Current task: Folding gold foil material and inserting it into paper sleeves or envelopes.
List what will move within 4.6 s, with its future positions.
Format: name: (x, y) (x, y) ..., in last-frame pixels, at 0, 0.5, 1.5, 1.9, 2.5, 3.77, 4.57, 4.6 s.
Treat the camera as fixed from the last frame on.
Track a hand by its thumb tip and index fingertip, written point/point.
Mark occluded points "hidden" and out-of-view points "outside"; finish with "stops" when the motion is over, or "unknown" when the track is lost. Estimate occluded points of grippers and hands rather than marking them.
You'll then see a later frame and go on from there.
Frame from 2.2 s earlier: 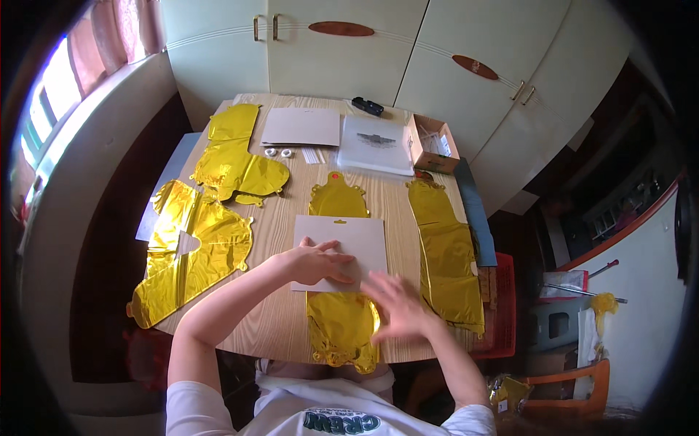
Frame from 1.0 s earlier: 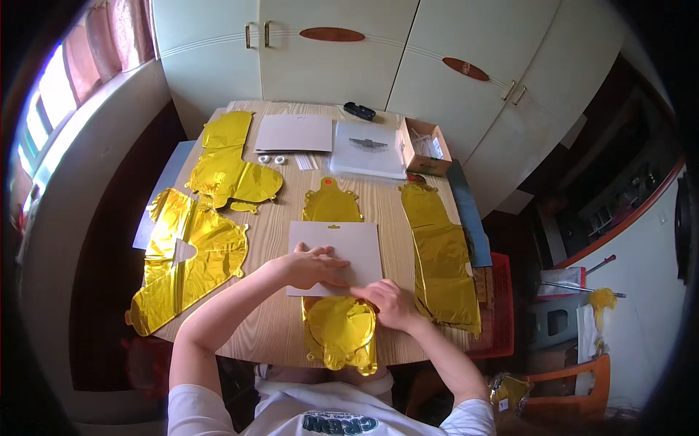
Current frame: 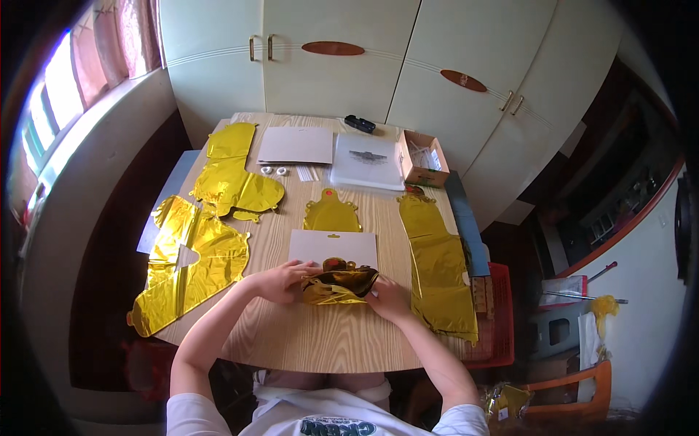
gold foil balloon bundle: (339, 288) (338, 285) (332, 292) (324, 326) (322, 322) stops
FALL printed backing card: (333, 263) (333, 263) (328, 284) (320, 323) stops
left hand: (295, 293)/(316, 277) (311, 301)/(303, 293) (301, 314)/(300, 311) (294, 357)/(290, 352) (354, 399)/(345, 359) (342, 394)/(336, 350) stops
right hand: (361, 290)/(365, 279) (355, 286)/(364, 277) (349, 331)/(368, 282) (343, 365)/(362, 318) (348, 356)/(362, 318) (347, 336)/(360, 304) (347, 299)/(349, 296) (348, 299)/(350, 295)

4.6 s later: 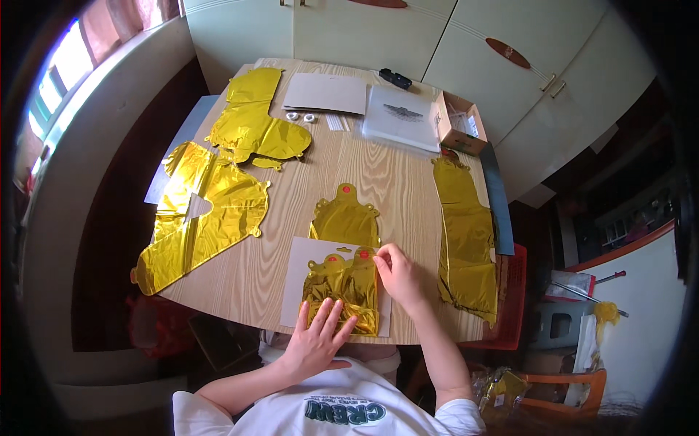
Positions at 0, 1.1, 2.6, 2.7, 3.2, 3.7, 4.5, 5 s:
gold foil balloon bundle: (342, 280) (340, 278) (342, 283) (342, 283) (340, 290) (348, 290) (346, 278) (348, 260)
FALL printed backing card: (339, 284) (339, 284) (339, 284) (339, 284) (339, 284) (337, 285) (422, 213) (387, 299)
left hand: (349, 363)/(355, 317) (348, 365)/(352, 318) (329, 360)/(308, 307) (328, 359)/(307, 307) (352, 368)/(358, 325) (348, 366)/(361, 326) (349, 368)/(361, 324) (325, 352)/(319, 306)
right hand: (372, 263)/(374, 258) (365, 291)/(367, 260) (369, 315)/(374, 268) (370, 311)/(375, 268) (369, 303)/(374, 269) (371, 263)/(383, 243) (475, 247)/(472, 241) (448, 350)/(445, 345)

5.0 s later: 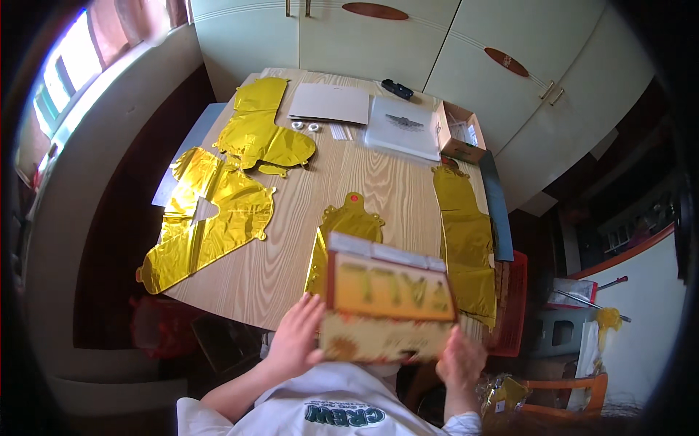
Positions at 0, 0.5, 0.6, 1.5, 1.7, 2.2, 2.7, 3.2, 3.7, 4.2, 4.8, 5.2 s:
gold foil balloon bundle: (347, 226) (347, 226) (347, 226) (347, 226) (347, 226) (347, 226) (347, 226) (347, 226) (347, 226) (348, 240) stops
FALL printed backing card: (388, 300) (331, 334) (333, 330) (334, 315) (334, 312) (338, 310) stops
left hand: (326, 352)/(322, 308) (286, 329)/(278, 291) (289, 322)/(280, 285) (350, 347)/(356, 311) (352, 345)/(356, 308) (360, 338)/(362, 302) (362, 334)/(365, 298) (362, 334)/(365, 297) unknown
right hand: (446, 350)/(443, 345) (367, 386)/(359, 379) (364, 379)/(356, 373) (376, 288)/(367, 276) (374, 284)/(364, 274) (375, 281)/(364, 271) (373, 276)/(365, 266) (372, 276)/(364, 266) (373, 274)/(364, 266) (367, 240)/(381, 211) (368, 262)/(378, 252) (367, 261)/(376, 254)

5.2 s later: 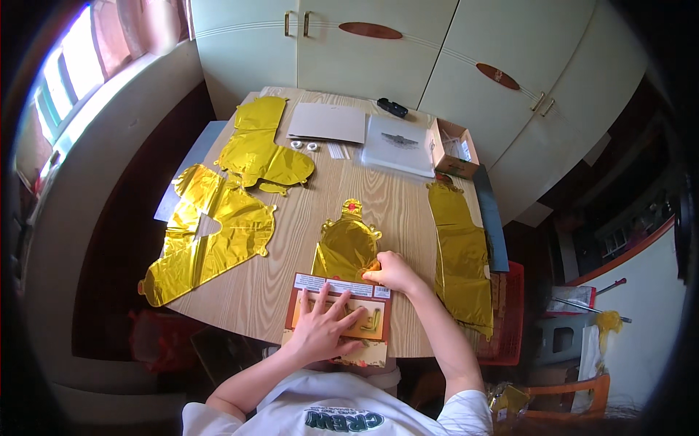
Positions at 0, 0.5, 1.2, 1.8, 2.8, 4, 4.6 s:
gold foil balloon bundle: (345, 253) (346, 267) (349, 253) (349, 253) (339, 305) (345, 312) (343, 306)
right hand: (363, 276)/(372, 268) (363, 277)/(361, 272) (368, 277)/(369, 268) (366, 277)/(366, 270) (365, 314)/(353, 306) (361, 327)/(355, 307) (347, 313)/(362, 283)

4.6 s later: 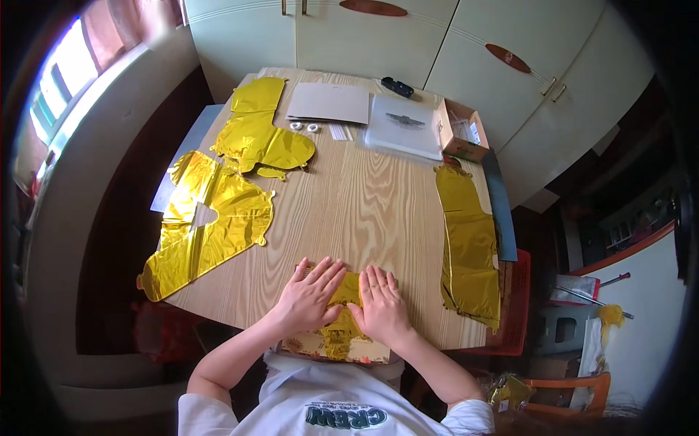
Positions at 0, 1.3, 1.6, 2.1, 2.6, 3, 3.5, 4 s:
left hand: (341, 306)/(342, 267) (336, 284)/(347, 255) (354, 299)/(373, 277) (351, 296)/(375, 280) (350, 291)/(373, 278) (351, 288)/(373, 277) (352, 287)/(375, 275) (354, 294)/(376, 276)
right hand: (350, 304)/(366, 272) (354, 319)/(387, 272) (354, 320)/(383, 277) (341, 334)/(353, 304) (351, 307)/(352, 303) (354, 304)/(355, 300) (347, 317)/(341, 306) (334, 342)/(339, 319)

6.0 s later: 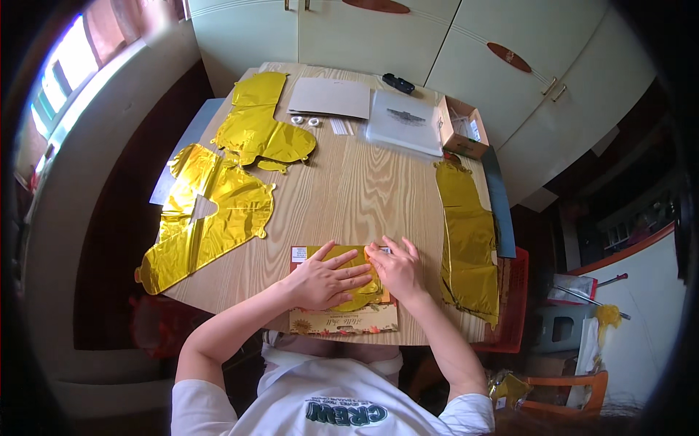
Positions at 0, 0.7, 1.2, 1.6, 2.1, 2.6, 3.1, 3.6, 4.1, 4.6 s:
FALL printed backing card: (343, 290) (343, 290) (343, 290) (343, 290) (343, 290) (343, 290) (344, 288) (351, 309) (435, 352) (427, 286)
left hand: (352, 298)/(371, 277) (341, 330)/(353, 290) (331, 345)/(332, 291) (322, 292)/(331, 262) (353, 273)/(368, 246) (350, 285)/(372, 269) (350, 286)/(372, 271) (350, 283)/(371, 268) (348, 295)/(371, 276) (346, 298)/(370, 286)
right hand: (373, 260)/(368, 250) (356, 286)/(370, 249) (358, 299)/(371, 248) (359, 297)/(370, 247) (359, 298)/(371, 248) (354, 338)/(355, 316) (345, 336)/(339, 324) (360, 354)/(356, 346) (448, 380)/(451, 380) (421, 328)/(421, 325)

